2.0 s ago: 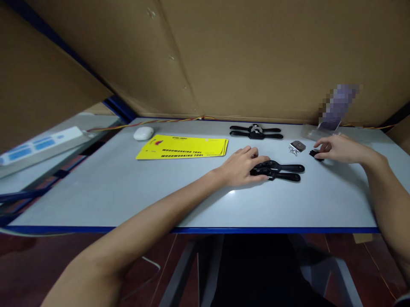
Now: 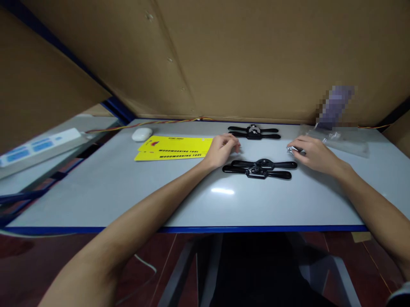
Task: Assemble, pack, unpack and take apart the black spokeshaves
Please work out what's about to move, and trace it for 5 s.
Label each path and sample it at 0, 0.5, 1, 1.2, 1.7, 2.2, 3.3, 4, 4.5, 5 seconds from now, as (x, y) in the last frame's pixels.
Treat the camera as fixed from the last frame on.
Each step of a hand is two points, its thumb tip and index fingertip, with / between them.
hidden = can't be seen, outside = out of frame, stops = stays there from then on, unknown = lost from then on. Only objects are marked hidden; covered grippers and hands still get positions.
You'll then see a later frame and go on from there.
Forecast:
black spokeshave: (254, 135) (254, 135) (254, 135) (253, 135) (253, 148) (260, 156) (268, 164) stops
left hand: (236, 139)/(236, 151) (235, 140)/(234, 139) (240, 147)/(242, 136) (241, 146)/(242, 135) (236, 148)/(242, 149) (245, 154)/(249, 157) (258, 165)/(260, 164) (256, 163)/(261, 163) stops
right hand: (293, 149)/(285, 150) (290, 151)/(281, 154) (291, 149)/(284, 153) (291, 149)/(285, 153) (290, 147)/(284, 147) (278, 157)/(274, 162) (281, 154)/(293, 166) (271, 164)/(262, 164) (272, 159)/(261, 161) (272, 162)/(265, 156)

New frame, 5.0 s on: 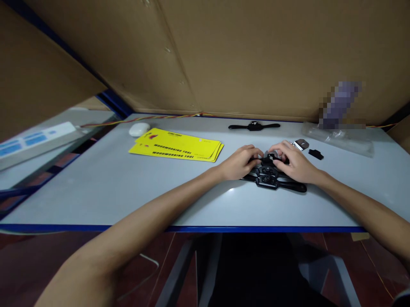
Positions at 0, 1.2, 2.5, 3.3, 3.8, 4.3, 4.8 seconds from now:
right hand: (274, 161)/(267, 155) (274, 160)/(267, 159) (276, 165)/(265, 161) (274, 165)/(267, 167) (277, 161)/(275, 165) (271, 168)/(263, 164) (275, 160)/(268, 157)

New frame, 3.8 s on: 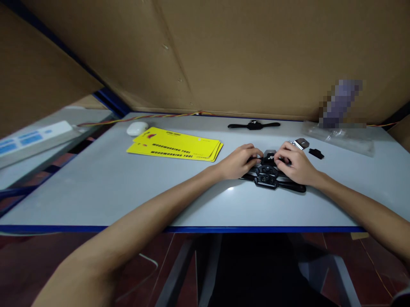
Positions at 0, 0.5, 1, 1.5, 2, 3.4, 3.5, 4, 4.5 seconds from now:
black cap iron: (269, 159) (269, 159) (269, 159) (269, 159) (269, 159) (274, 154) (280, 146) (298, 145) (298, 145)
steel spokeshave blade: (270, 153) (270, 153) (270, 153) (270, 153) (270, 153) (279, 151) (298, 150) (305, 137) (303, 139)
right hand: (277, 160)/(275, 164) (271, 167)/(263, 163) (275, 159)/(268, 157) (273, 161)/(267, 163) (278, 155)/(276, 155) (276, 156)/(269, 153) (283, 149)/(276, 143) (303, 136)/(303, 137) (306, 137)/(302, 134)

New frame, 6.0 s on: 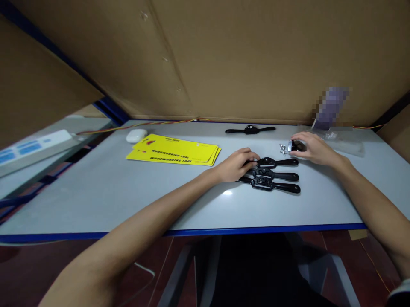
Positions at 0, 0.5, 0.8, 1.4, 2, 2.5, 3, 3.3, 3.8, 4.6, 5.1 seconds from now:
black cap iron: (299, 146) (309, 154) (307, 152) (309, 152) (310, 152) (309, 153) hidden hidden hidden hidden hidden
right hand: (290, 153)/(288, 142) (311, 160)/(305, 150) (307, 156)/(303, 150) (311, 156)/(313, 154) (311, 157)/(313, 156) (311, 157)/(314, 157) (295, 150)/(292, 145) (297, 149)/(291, 145) (298, 150)/(292, 146) (295, 149)/(293, 140) (299, 149)/(291, 143)

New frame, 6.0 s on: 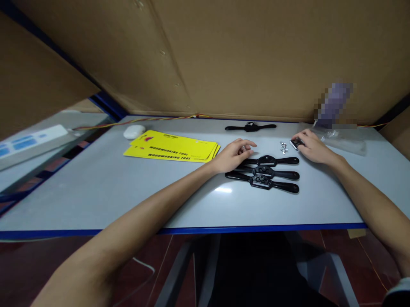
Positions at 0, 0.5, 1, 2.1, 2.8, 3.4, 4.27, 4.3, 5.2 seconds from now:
black spokeshave: (251, 127) (251, 127) (252, 127) (256, 154) (264, 157) (266, 166) stops
left hand: (253, 151)/(256, 148) (253, 151)/(256, 148) (247, 127)/(248, 119) (250, 149)/(249, 149) (259, 160)/(263, 152) (267, 167)/(267, 164) (266, 167)/(264, 167) (266, 167)/(264, 167) (268, 165)/(266, 163)
right hand: (297, 146)/(290, 141) (299, 146)/(290, 142) (291, 145)/(291, 141) (283, 162)/(280, 166) (278, 161)/(270, 152) (274, 163)/(268, 162) (279, 168)/(271, 170) (279, 168)/(271, 169) (273, 162)/(271, 162)

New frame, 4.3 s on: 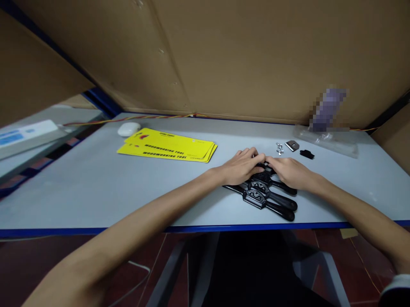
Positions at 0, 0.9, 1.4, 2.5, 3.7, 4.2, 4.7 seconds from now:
black spokeshave: (265, 168) (264, 165) (257, 158) (262, 158) (264, 158) (266, 162) (266, 163)
left hand: (262, 168)/(260, 167) (264, 165)/(262, 163) (253, 154)/(253, 152) (252, 149)/(252, 154) (260, 165)/(259, 154) (264, 178)/(265, 156) (267, 177)/(265, 158)
right hand: (274, 169)/(266, 170) (268, 163)/(267, 162) (273, 159)/(270, 157) (272, 154)/(266, 158) (271, 158)/(268, 157) (269, 162)/(269, 155) (274, 162)/(268, 165)

